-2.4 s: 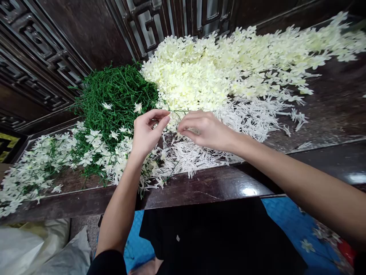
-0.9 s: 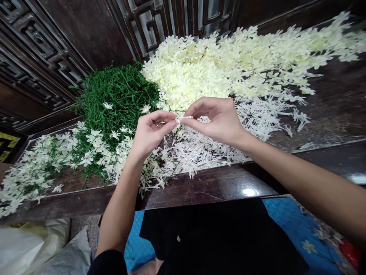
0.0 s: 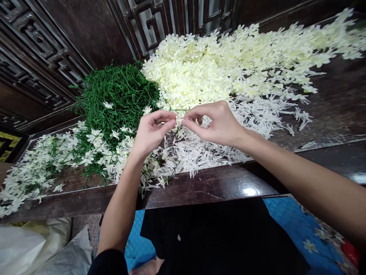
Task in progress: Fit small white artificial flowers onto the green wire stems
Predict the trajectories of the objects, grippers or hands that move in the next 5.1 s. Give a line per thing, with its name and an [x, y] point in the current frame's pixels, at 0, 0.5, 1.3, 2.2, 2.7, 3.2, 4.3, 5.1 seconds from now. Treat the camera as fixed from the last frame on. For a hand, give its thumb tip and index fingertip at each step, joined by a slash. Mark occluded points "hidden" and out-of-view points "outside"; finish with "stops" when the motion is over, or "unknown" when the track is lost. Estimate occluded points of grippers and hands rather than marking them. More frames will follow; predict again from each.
small white artificial flower: [178, 121] [179, 121] [185, 120] [182, 124] [185, 117] [185, 121] [185, 125] [183, 125]
left hand: [179, 123]/[178, 120] [178, 122]/[177, 119] [178, 119]/[174, 112] [182, 121]/[175, 119] [182, 125]/[178, 123] [176, 122]/[180, 123] [176, 124]/[181, 126] [175, 130]/[179, 132]
right hand: [183, 123]/[180, 127] [180, 127]/[177, 122] [179, 123]/[184, 128] [177, 130]/[179, 132] [180, 121]/[180, 124] [179, 124]/[185, 128] [187, 125]/[188, 133] [187, 125]/[184, 131]

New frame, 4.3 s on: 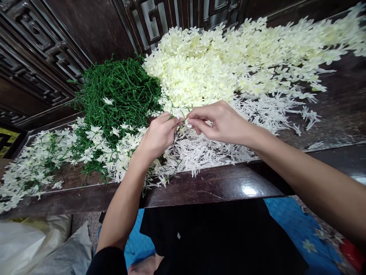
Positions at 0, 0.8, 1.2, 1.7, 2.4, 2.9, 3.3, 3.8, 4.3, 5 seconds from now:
small white artificial flower: [188, 123] [185, 122] [187, 124] [188, 120] [187, 115] [185, 113] [184, 116] [164, 122] [141, 121] hidden
green wire stem with flower: [178, 121] [179, 120] [178, 120] [175, 116] [173, 115] [172, 116] [173, 119] [159, 121] [130, 101] hidden
left hand: [178, 122]/[183, 124] [177, 128]/[181, 130] [177, 127]/[185, 130] [181, 121]/[185, 123] [179, 119]/[177, 127] [178, 119]/[178, 126] [178, 121]/[178, 128] [180, 118]/[181, 114] [129, 89]/[150, 109] [179, 122]/[177, 115]
right hand: [190, 123]/[190, 131] [189, 123]/[187, 129] [189, 124]/[189, 131] [183, 121]/[188, 124] [185, 128]/[181, 109] [188, 119]/[186, 117] [188, 120]/[188, 123] [186, 120]/[188, 119] [184, 116]/[185, 121] [189, 111]/[185, 110]

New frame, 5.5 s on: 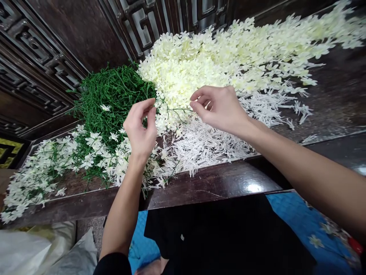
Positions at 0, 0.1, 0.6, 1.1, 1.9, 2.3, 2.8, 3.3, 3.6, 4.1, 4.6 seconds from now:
left hand: [154, 109]/[157, 101] [153, 107]/[153, 99] [159, 111]/[157, 104] [177, 126]/[177, 112] [178, 123]/[172, 109] [180, 123]/[173, 109] [178, 123]/[171, 109] [179, 123]/[172, 109] [179, 123]/[172, 110] [179, 122]/[171, 107] [180, 122]/[174, 107]
right hand: [190, 106]/[188, 105] [186, 114]/[184, 117] [183, 134]/[183, 139] [186, 120]/[180, 119] [177, 128]/[180, 123] [179, 128]/[182, 120] [178, 128]/[180, 118] [176, 125]/[183, 117] [175, 125]/[183, 117] [180, 128]/[184, 119] [180, 128]/[184, 120]

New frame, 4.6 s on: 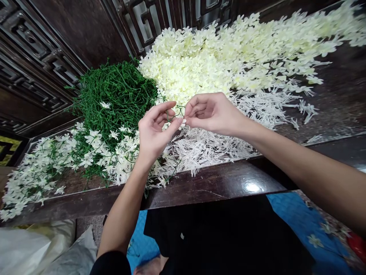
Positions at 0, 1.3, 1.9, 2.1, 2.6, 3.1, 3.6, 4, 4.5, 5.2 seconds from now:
left hand: [182, 121]/[177, 105] [162, 106]/[152, 97] [170, 113]/[161, 100] [173, 115]/[164, 102] [179, 119]/[171, 105] [182, 120]/[174, 106] [182, 122]/[176, 108] [183, 124]/[178, 111] [182, 122]/[175, 108] [183, 123]/[176, 107]
right hand: [183, 127]/[186, 119] [187, 117]/[189, 117] [182, 130]/[182, 133] [184, 119]/[182, 118] [183, 120]/[182, 123] [184, 121]/[182, 124] [184, 120]/[183, 120] [184, 122]/[185, 123] [179, 136]/[179, 117] [179, 129]/[183, 122]

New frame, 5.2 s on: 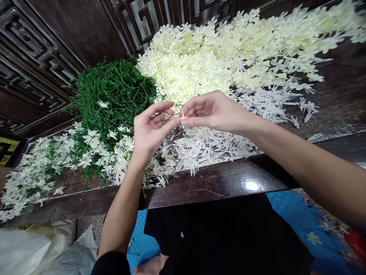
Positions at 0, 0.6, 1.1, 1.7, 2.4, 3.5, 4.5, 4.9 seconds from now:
small white artificial flower: [183, 119] [186, 110] [188, 104] [185, 112] [184, 118] [183, 118] [178, 115] [178, 116]
green wire stem: hidden [172, 116] [172, 112] [179, 116] [180, 119] [179, 120] [172, 121] [173, 118]
left hand: [182, 122]/[175, 105] [174, 111]/[175, 112] [178, 120]/[174, 115] [178, 118]/[181, 122] [179, 119]/[185, 124] [181, 120]/[184, 127] [171, 116]/[176, 119] [173, 117]/[179, 118]
right hand: [178, 128]/[182, 120] [180, 117]/[189, 114] [182, 107]/[190, 103] [180, 116]/[188, 116] [178, 121]/[186, 123] [182, 120]/[187, 124] [182, 126]/[175, 108] [179, 117]/[177, 117]

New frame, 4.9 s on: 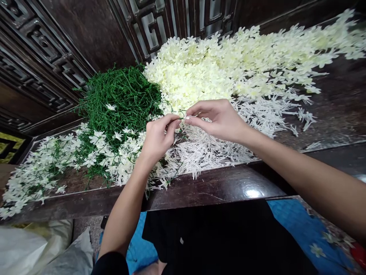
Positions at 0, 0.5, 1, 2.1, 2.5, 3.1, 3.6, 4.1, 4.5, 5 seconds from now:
small white artificial flower: [184, 121] [170, 108] [157, 96] [162, 102] stops
green wire stem: [177, 122] [165, 117] [157, 109] hidden hidden hidden hidden hidden hidden hidden
small white artificial flower: hidden hidden hidden hidden hidden [177, 119] [182, 121] stops
left hand: [177, 122]/[183, 123] [167, 113]/[160, 111] [166, 115]/[164, 110] [165, 116]/[173, 112] [170, 129]/[175, 126] [176, 121]/[179, 113] [182, 122]/[180, 110] [181, 122]/[181, 113] stops
right hand: [184, 122]/[181, 121] [188, 111]/[188, 118] [180, 148]/[181, 148] [185, 131]/[185, 134] [184, 132]/[183, 134] [189, 125]/[178, 128] [184, 126]/[177, 128] [184, 126]/[180, 132] stops

